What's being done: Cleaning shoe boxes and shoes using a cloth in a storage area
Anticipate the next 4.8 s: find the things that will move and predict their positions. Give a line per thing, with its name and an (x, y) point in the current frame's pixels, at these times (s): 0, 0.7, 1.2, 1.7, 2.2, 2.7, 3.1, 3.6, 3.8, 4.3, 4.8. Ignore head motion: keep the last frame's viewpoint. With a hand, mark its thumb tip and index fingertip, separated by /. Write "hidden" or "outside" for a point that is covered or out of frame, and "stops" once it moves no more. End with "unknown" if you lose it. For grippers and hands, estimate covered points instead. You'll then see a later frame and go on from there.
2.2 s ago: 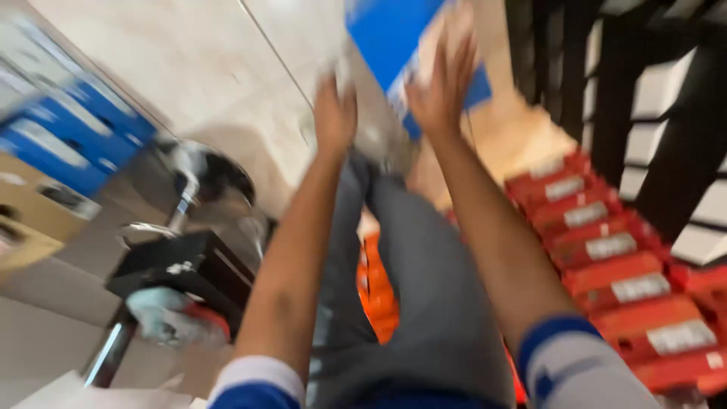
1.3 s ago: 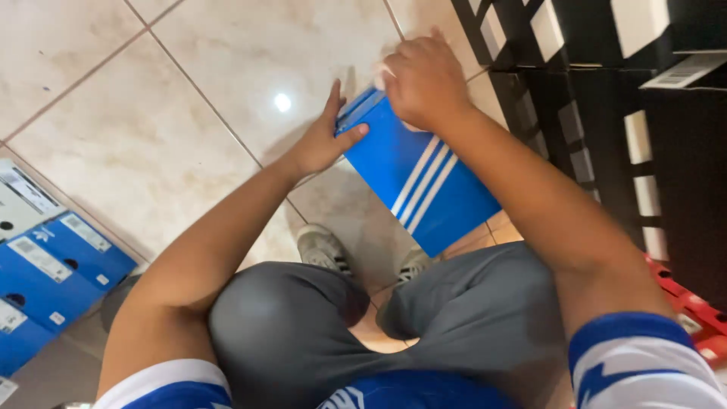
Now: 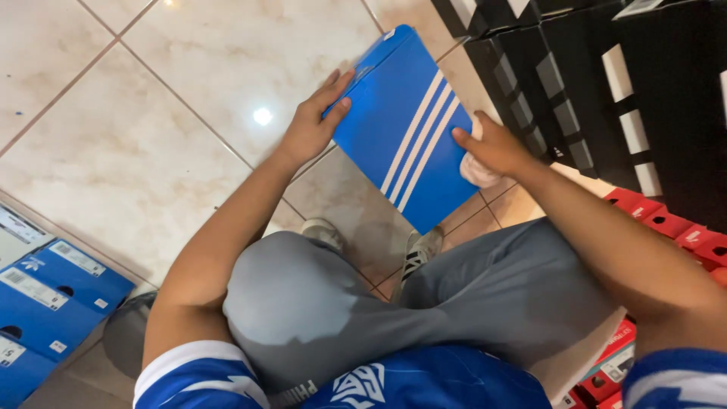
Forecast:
pale pink cloth: (477, 166) (443, 46) (468, 47) (482, 47) (457, 156) (346, 178) (418, 70) (397, 76) (448, 44) (461, 114) (513, 76)
blue Adidas shoe box: (407, 131) (395, 112) (398, 107) (376, 100) (369, 86) (383, 76) (377, 73) (368, 83) (379, 77) (393, 73) (406, 81)
left hand: (348, 100)/(352, 72) (335, 87)/(336, 63) (336, 79)/(341, 54) (303, 127)/(280, 94) (299, 81)/(249, 51) (317, 93)/(270, 60) (309, 91)/(264, 61) (297, 90)/(262, 63) (307, 93)/(269, 63) (313, 105)/(275, 62) (280, 145)/(274, 57)
right hand: (454, 130)/(462, 119) (412, 121)/(415, 76) (431, 108)/(432, 64) (448, 82)/(454, 40) (468, 99)/(459, 110) (370, 146)/(368, 143) (410, 83)/(418, 51) outside (475, 6)/outside (471, 75)/(483, 74) outside

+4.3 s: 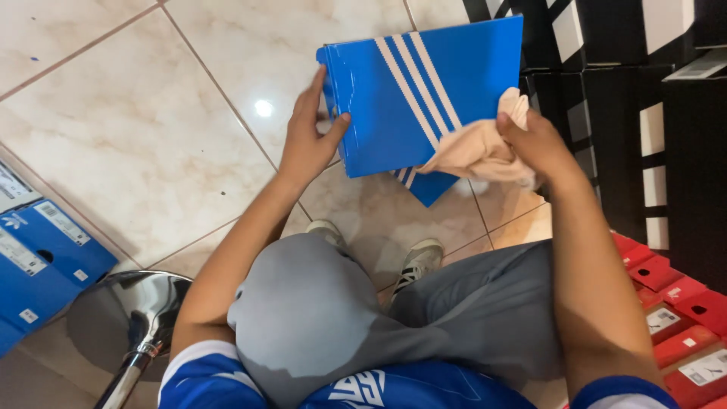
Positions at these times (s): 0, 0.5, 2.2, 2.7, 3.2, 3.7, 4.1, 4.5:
pale pink cloth: (483, 148) (547, 122) outside (430, 125) (513, 108) (488, 79) (488, 106) (496, 137)
blue Adidas shoe box: (423, 97) (439, 107) (367, 77) (394, 65) (406, 131) (409, 116) (399, 131) (392, 134)
left hand: (349, 113)/(321, 66) (328, 148)/(336, 62) outside/(273, 26) (268, 23)/(300, 34) (346, 134)/(303, 91) (353, 168)/(303, 96) (353, 137)/(305, 93) (344, 153)/(313, 113)
right hand: (501, 113)/(509, 114) outside/(659, 51) (436, 14)/(428, 10) (459, 122)/(425, 120) (533, 118)/(539, 113) (484, 107)/(505, 66) (491, 128)/(502, 94) (506, 151)/(516, 125)

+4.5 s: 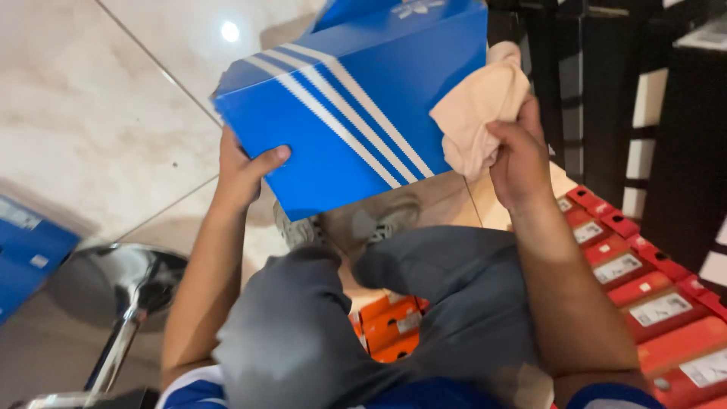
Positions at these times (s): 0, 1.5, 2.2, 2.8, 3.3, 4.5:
pale pink cloth: (482, 111) hidden hidden outside outside outside
blue Adidas shoe box: (358, 114) hidden hidden hidden outside outside

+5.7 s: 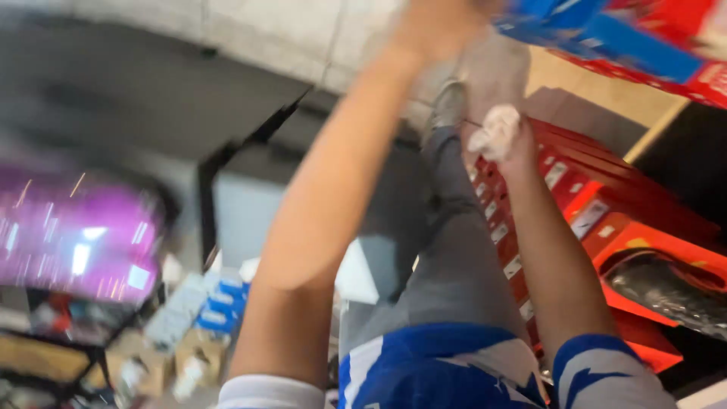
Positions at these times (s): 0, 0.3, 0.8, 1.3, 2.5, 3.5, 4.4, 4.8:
pale pink cloth: (495, 132) (446, 160) (380, 197) (328, 226) (310, 340) (383, 385) (264, 335) (230, 312)
blue Adidas shoe box: (270, 199) (270, 199) (270, 199) (270, 199) (200, 361) (282, 389) (282, 353) (281, 342)
left hand: (545, 37)/(561, 0) (340, 357)/(343, 321) (281, 300)/(283, 294) (282, 261)/(281, 253) (165, 382)/(167, 358) (223, 331)/(218, 308) (208, 283)/(185, 244) (215, 274)/(187, 243)
right hand: (517, 112)/(508, 117) (433, 160)/(430, 162) (388, 239)/(406, 229) (322, 235)/(338, 220) (304, 328)/(313, 314) (384, 392)/(397, 359) (232, 356)/(218, 333) (213, 321)/(187, 311)

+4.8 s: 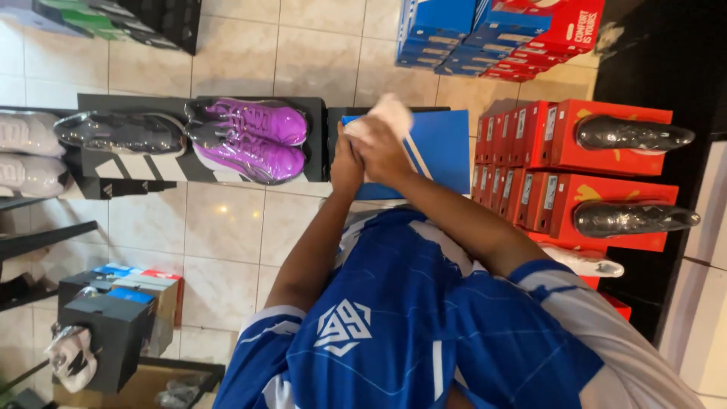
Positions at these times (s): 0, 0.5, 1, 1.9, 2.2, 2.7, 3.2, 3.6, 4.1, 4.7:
pale pink cloth: (382, 119) (411, 114) (419, 157) (399, 156) (462, 124) (467, 136) (414, 219) (360, 215) (418, 107) (360, 135)
right hand: (369, 142)/(358, 127) (404, 110)/(415, 111) (414, 175)/(401, 161) (387, 192)/(374, 173) (450, 137)/(463, 107) (480, 170)/(490, 161) (398, 208)/(404, 206) (380, 211)/(376, 198) (392, 149)/(391, 132) (382, 164)/(374, 141)

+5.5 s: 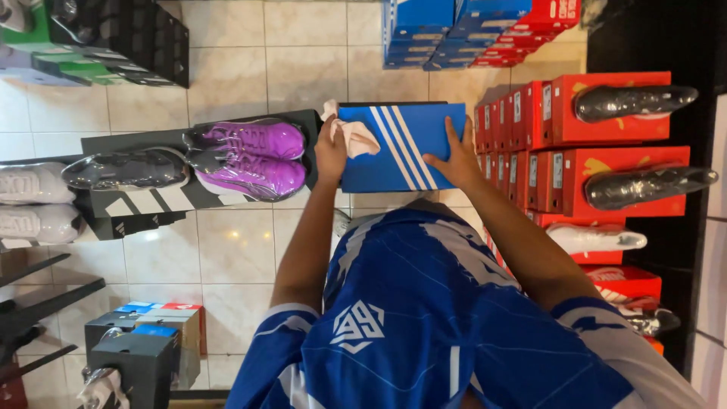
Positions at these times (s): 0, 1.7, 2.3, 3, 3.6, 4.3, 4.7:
pale pink cloth: (352, 134) (414, 39) (441, 85) (350, 215) (357, 205) (448, 136) (472, 82)
blue Adidas shoe box: (401, 148) (388, 105) (393, 123) (401, 150) (470, 137) (473, 40) outside
left hand: (336, 131)/(331, 118) (460, 59)/(443, 32) (454, 123)/(459, 103) (360, 189)/(338, 174) (348, 162)/(356, 151) (435, 81)/(407, 91) (447, 35)/(419, 51)
right hand: (421, 160)/(446, 119) (453, 102)/(454, 72) (453, 112)/(452, 88) (440, 161)/(458, 142) (529, 155)/(524, 148) (580, 2)/outside (477, 27)/(479, 17)

